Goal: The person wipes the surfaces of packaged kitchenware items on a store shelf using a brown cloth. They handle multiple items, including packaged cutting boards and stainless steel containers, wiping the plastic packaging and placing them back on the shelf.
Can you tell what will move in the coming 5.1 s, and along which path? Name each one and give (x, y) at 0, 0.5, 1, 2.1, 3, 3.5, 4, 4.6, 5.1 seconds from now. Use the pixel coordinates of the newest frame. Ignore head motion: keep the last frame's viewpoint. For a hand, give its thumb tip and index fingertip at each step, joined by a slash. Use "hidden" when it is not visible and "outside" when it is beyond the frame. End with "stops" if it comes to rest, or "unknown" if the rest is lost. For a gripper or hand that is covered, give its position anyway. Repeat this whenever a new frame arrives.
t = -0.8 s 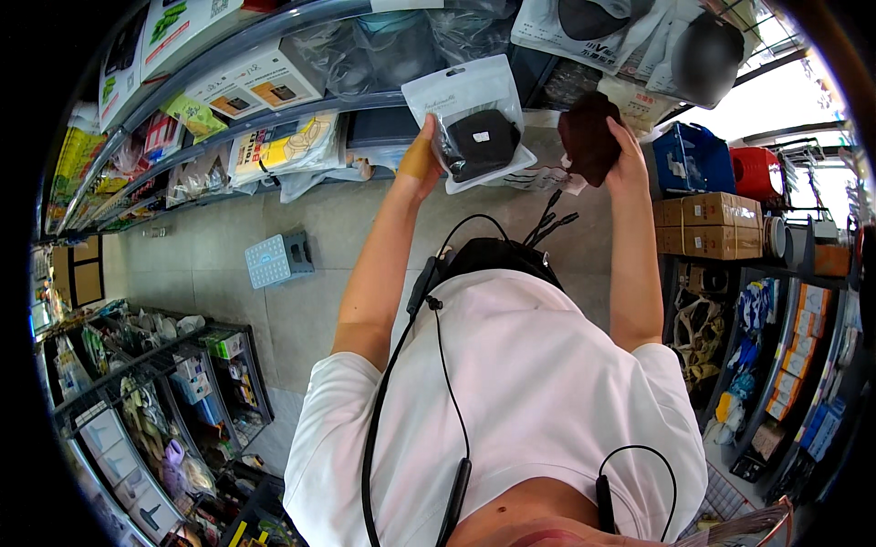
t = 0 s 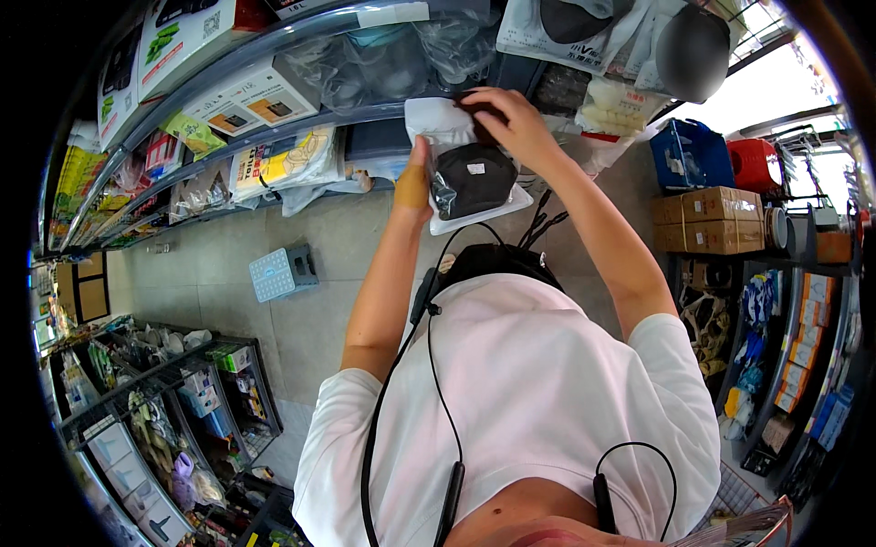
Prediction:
black mask in white pouch: (467, 164) (446, 144) (466, 156) (456, 167) (456, 164) (464, 154) (465, 146) (435, 106) (448, 105)
brown cloth: (482, 118) (571, 113) (547, 143) (526, 130) (534, 138) (535, 145) (523, 174) (471, 138) (457, 146)
left hand: (417, 134)/(441, 129) (385, 124)/(415, 112) (423, 119)/(446, 115) (405, 129)/(426, 125) (403, 131)/(424, 125) (416, 121)/(433, 116) (408, 111)/(424, 102) (409, 149)/(451, 126) (402, 127)/(450, 109)
right hand: (483, 118)/(471, 101) (583, 90)/(585, 67) (524, 128)/(503, 93) (516, 126)/(518, 77) (547, 96)/(523, 92) (515, 109)/(518, 102) (495, 128)/(498, 108) (455, 193)/(435, 152) (452, 198)/(422, 177)

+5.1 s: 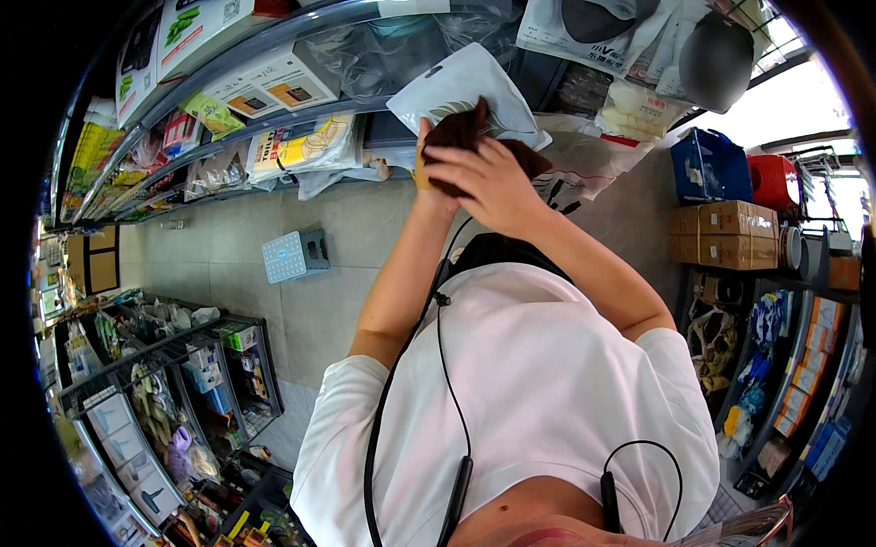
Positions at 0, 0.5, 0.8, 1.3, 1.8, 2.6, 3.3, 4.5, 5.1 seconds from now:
black mask in white pouch: (465, 98) (442, 102) (442, 116) (493, 109) (567, 137) (551, 104) (549, 91) (558, 86) (558, 86)
brown cloth: (472, 141) (509, 155) (559, 141) (516, 135) (603, 174) (595, 144) hidden (594, 180) (595, 237)
large printed gray mask package: (586, 27) (586, 27) (586, 27) (586, 27) (586, 27) (575, 44) (571, 42) (586, 21) (586, 21)
left hand: (419, 119)/(468, 104) (400, 109)/(436, 90) (400, 119)/(435, 105) (523, 151)/(511, 124) (534, 55)/(531, 49) (526, 38)/(551, 41) (524, 40)/(549, 40) (445, 168)/(440, 174) (439, 149)/(436, 152)
right hand: (464, 192)/(435, 170) (523, 179)/(503, 167) (566, 131)/(550, 108) (492, 144)/(512, 111) (598, 122)/(590, 116) (594, 81)/(583, 79) (592, 64)/(583, 63) (607, 144)/(600, 155) (611, 210)/(601, 218)

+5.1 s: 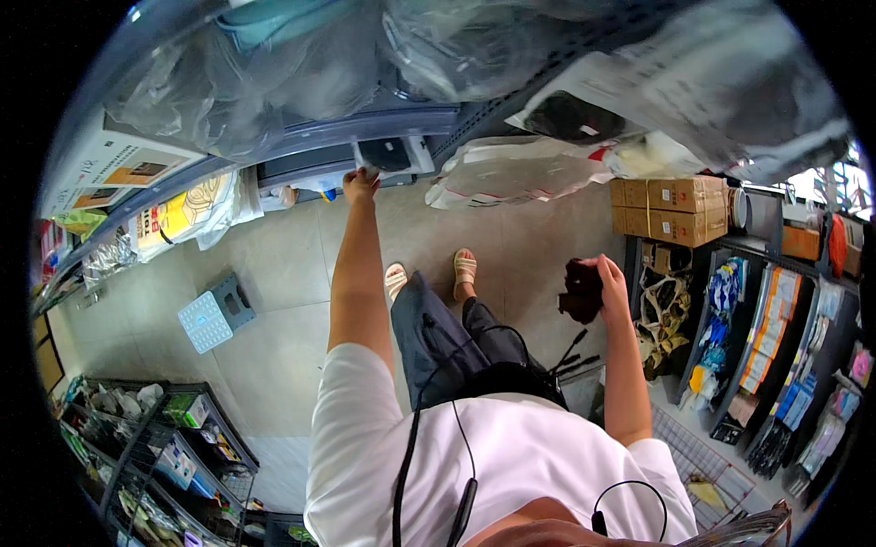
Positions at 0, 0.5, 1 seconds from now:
brown cloth: (582, 290) (548, 274) (616, 254)
black mask in white pouch: (391, 155) (474, 236) (601, 234)
left hand: (360, 166)/(356, 170) (388, 278)/(380, 276) (462, 241)/(448, 217)
right hand: (601, 257)/(587, 266) (531, 242)/(514, 243) (614, 221)/(589, 181)

